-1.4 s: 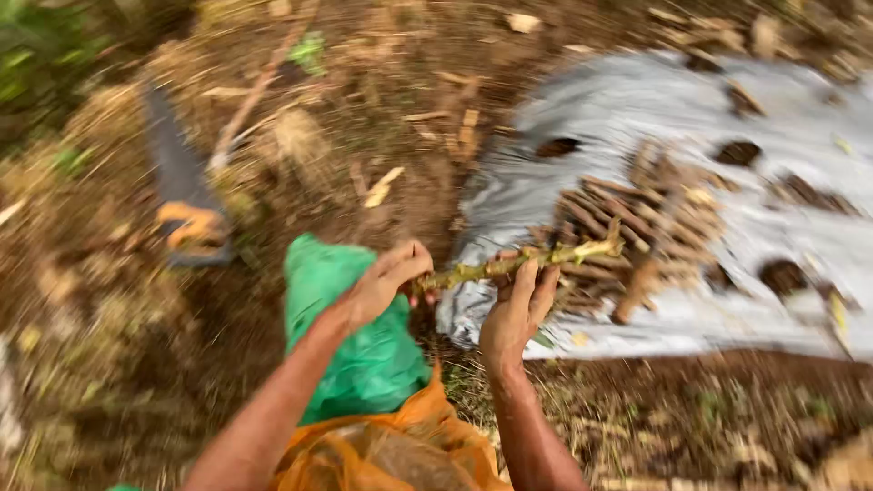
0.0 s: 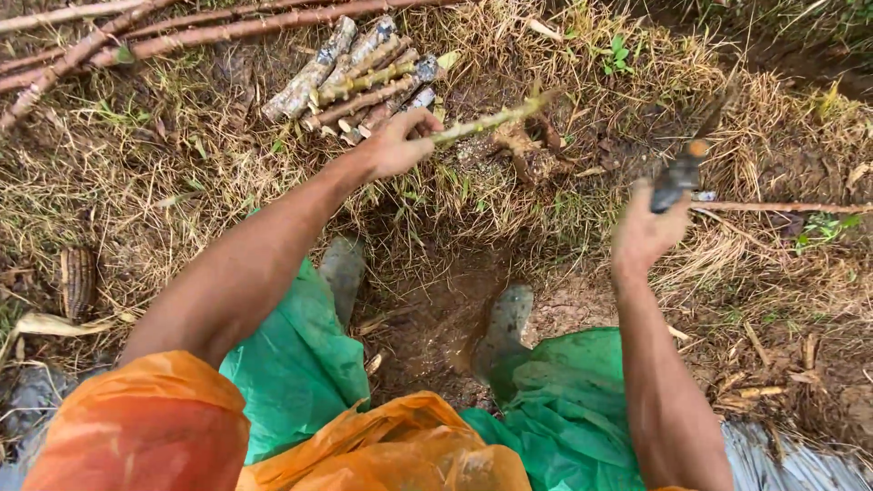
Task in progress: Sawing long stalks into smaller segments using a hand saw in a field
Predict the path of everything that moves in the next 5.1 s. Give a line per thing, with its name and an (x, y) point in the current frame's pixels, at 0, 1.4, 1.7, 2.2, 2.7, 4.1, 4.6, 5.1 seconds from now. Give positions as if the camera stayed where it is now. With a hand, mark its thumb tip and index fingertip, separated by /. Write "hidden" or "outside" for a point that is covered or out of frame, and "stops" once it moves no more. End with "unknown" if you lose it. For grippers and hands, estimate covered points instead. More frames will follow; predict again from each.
hand saw with orange and black handle: (698, 143) (680, 138) (578, 173) (536, 185) (538, 186) (530, 187) (535, 188) (559, 206)
short green knobby stalk: (477, 125) (495, 109) (487, 131) (491, 136) (485, 124) (488, 135) (494, 134) (513, 160)
left hand: (429, 153)/(436, 141) (436, 145)/(455, 124) (446, 140)/(463, 132) (446, 137)/(461, 132) (429, 125)/(436, 103) (473, 157)/(475, 139) (474, 143)/(476, 133) (512, 167)/(498, 157)
right hand: (640, 179)/(655, 181) (666, 253)/(677, 250) (600, 272)/(605, 277) (539, 279)/(551, 276) (537, 271)/(548, 273) (530, 279)/(538, 282) (529, 278)/(541, 281) (554, 297)/(560, 301)

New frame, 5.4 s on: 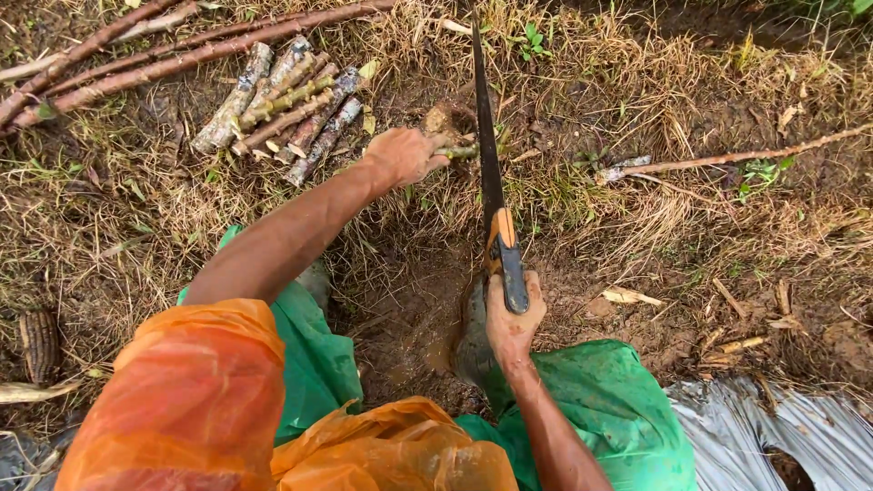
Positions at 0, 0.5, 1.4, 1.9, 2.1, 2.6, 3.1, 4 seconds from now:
left hand: (447, 158)/(438, 146) (446, 161)/(433, 150) (452, 155)/(437, 145) (446, 155)/(441, 146) (443, 151)/(439, 139) (440, 158)/(441, 143) (468, 154)/(441, 149) (448, 150)/(437, 146)
right hand: (491, 276)/(500, 282) (501, 276)/(507, 285) (497, 279)/(496, 281) (490, 288)/(492, 298) (503, 269)/(501, 275) (500, 297)/(501, 309) (495, 270)/(492, 271) (499, 274)/(505, 280)

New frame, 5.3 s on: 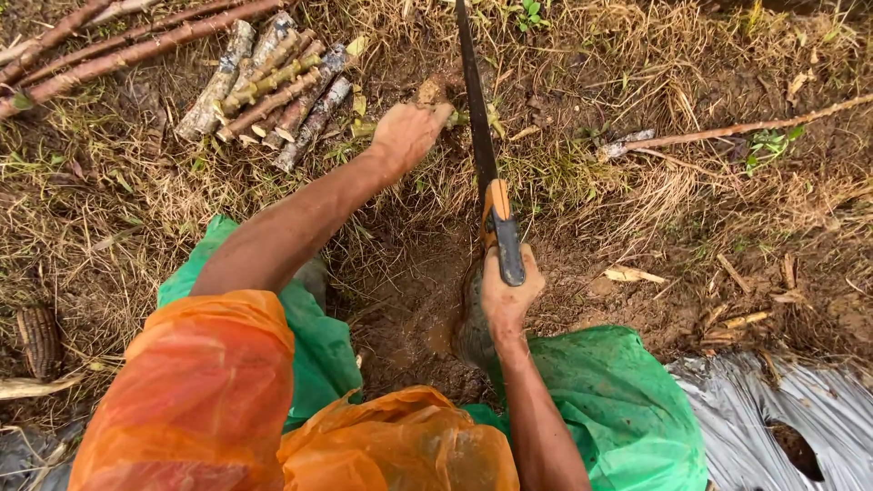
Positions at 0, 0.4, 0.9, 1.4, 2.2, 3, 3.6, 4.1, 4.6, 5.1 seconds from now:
hand saw with orange and black handle: (486, 161) (485, 163) (489, 161) (499, 183) (494, 181) (410, 101) (360, 107) (424, 111) (748, 169) (793, 215)
short green knobby stalk: (409, 125) (408, 129) (416, 145) (428, 133) (435, 128) (267, 43) (270, 50) (252, 60) (234, 70) (234, 70)
long brown stalk with grey stub: (743, 128) (743, 128) (743, 128) (743, 128) (743, 128) (743, 128) (743, 128) (743, 128) (743, 128) (715, 140)
left hand: (424, 126)/(427, 127) (446, 130)/(428, 127) (441, 142)/(432, 127) (451, 136)/(437, 130) (447, 133)/(445, 119) (275, 43)/(274, 47) (291, 78)/(274, 49) (289, 43)/(259, 23) (588, 142)/(593, 135) (624, 159)/(622, 156)
right hand: (498, 252)/(499, 254) (496, 254)/(495, 254) (499, 244)/(498, 254) (511, 276)/(505, 292) (511, 276)/(510, 293) (476, 218)/(484, 212) (411, 195)/(424, 203) (456, 197)/(464, 209) (694, 251)/(692, 280) (746, 285)/(729, 308)

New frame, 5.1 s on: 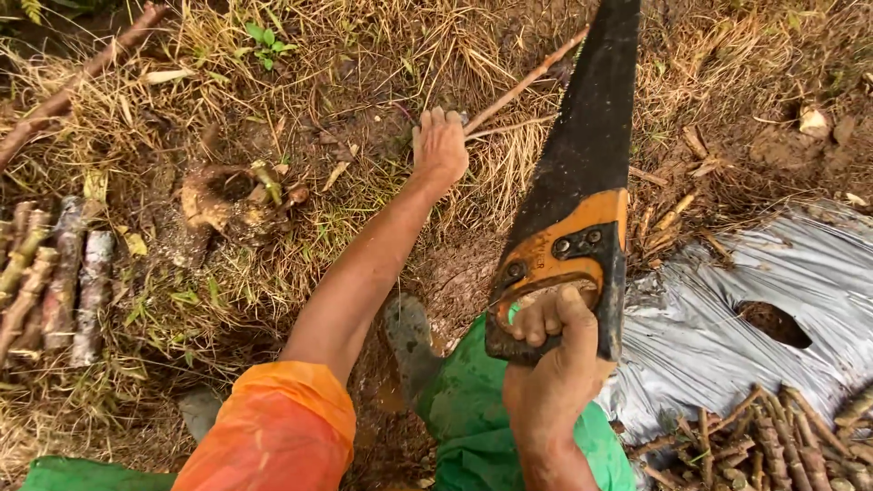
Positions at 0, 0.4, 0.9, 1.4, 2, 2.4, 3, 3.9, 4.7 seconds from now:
hand saw with orange and black handle: (580, 191) (666, 209) outside outside outside outside (124, 363) (169, 345) (253, 203)
long brown stalk with grey stub: (546, 65) (482, 23) (112, 49) outside (13, 446) (56, 478) (56, 369) outside (14, 388)
thin twig with green leaves: (511, 127) (533, 70) outside outside outside outside (4, 272) outside outside
left hand: (462, 136)/(460, 133) (414, 145)/(407, 142) (104, 274)/(170, 278) outside/(26, 412) outside (114, 479)/(103, 462) (154, 263)/(154, 274) (147, 241)/(139, 258) (72, 346)/(71, 360)
right hand: (568, 297)/(562, 331) (591, 319)/(580, 348) (344, 339)/(366, 322) (171, 375)/(214, 332) (196, 314)/(310, 243) (209, 315)/(270, 271) (365, 315)/(379, 305) (343, 366)/(361, 352) (339, 240)/(338, 215)

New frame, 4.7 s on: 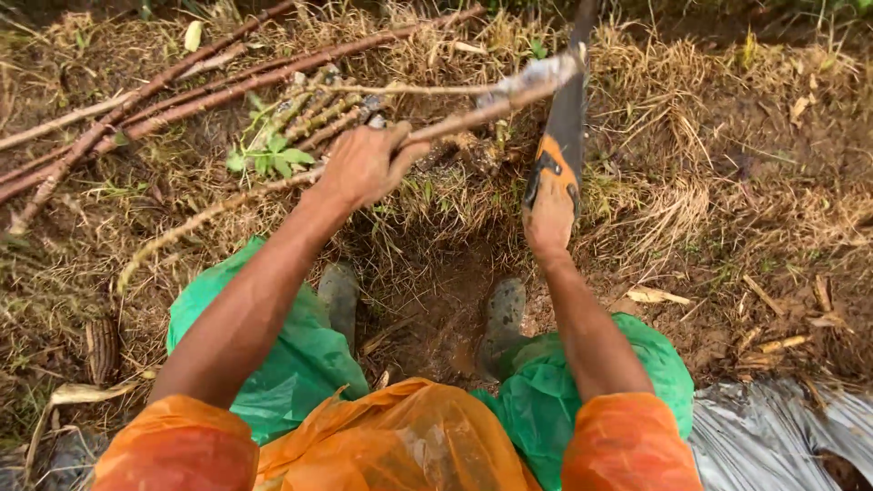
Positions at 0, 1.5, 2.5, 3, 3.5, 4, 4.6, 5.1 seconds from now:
hand saw with orange and black handle: (565, 123) (563, 129) (563, 129) (563, 129) (563, 129) (563, 129) (555, 137) (595, 109)
long brown stalk with grey stub: (307, 177) (282, 214) (413, 172) (417, 176) (427, 175) (412, 175) (281, 187) (280, 166)
thin twig with green leaves: (368, 90) (570, 88) (634, 133) stops
left hand: (427, 149)/(399, 163) (423, 220)/(399, 220) (412, 178)/(401, 199) (433, 179)/(433, 182) (444, 177)/(443, 179) (417, 185)/(408, 195) (431, 131)/(408, 151) (442, 121)/(423, 132)
right hand: (529, 200)/(542, 181) (546, 119)/(529, 140) (489, 140)/(533, 132) (473, 177)/(494, 152) (471, 171)/(513, 138) (503, 145)/(510, 121) (516, 229)/(531, 209) (595, 207)/(611, 199)

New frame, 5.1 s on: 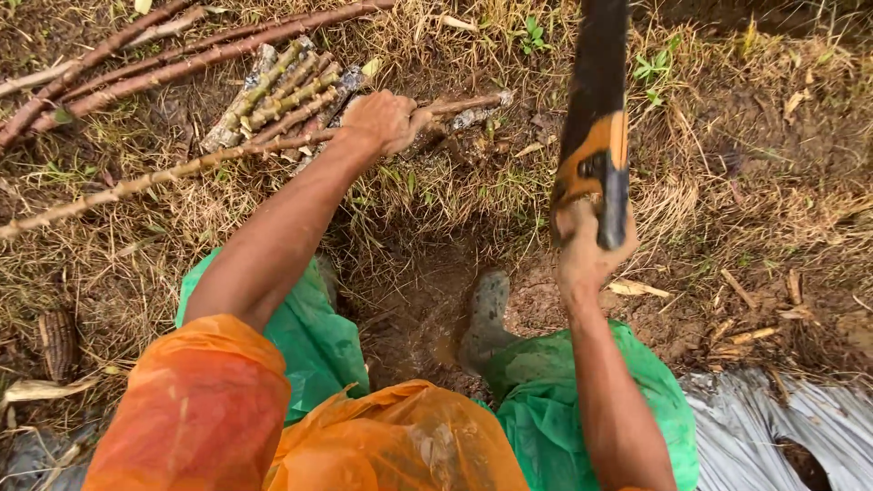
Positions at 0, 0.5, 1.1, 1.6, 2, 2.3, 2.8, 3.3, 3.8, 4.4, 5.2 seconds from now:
hand saw with orange and black handle: (596, 116) (543, 167) (632, 177) (597, 186) (583, 185) (573, 191) (580, 200) (581, 182) (593, 237) (585, 178) (591, 165)
long brown stalk with grey stub: (245, 151) (250, 142) (328, 183) (352, 182) (405, 198) (406, 199) (414, 212) (418, 206) (424, 202) (439, 200) (410, 218)
left hand: (426, 106)/(405, 116) (432, 129)/(402, 138) (510, 177)/(483, 177) (494, 176)/(491, 173) (529, 160)/(505, 167) (513, 154)/(503, 182) (511, 154)/(504, 186) (511, 151)/(507, 182) (513, 150)/(506, 177) (513, 160)/(507, 190) (508, 157)/(502, 181)
right hand: (586, 212)/(603, 203) (549, 263)/(557, 261) (604, 271)/(611, 271) (571, 275)/(575, 270) (567, 275)/(570, 270) (568, 287)/(569, 292) (575, 286)/(582, 285) (573, 280)/(581, 275) (588, 317)/(595, 319) (576, 272)/(574, 277) (590, 251)/(591, 248)

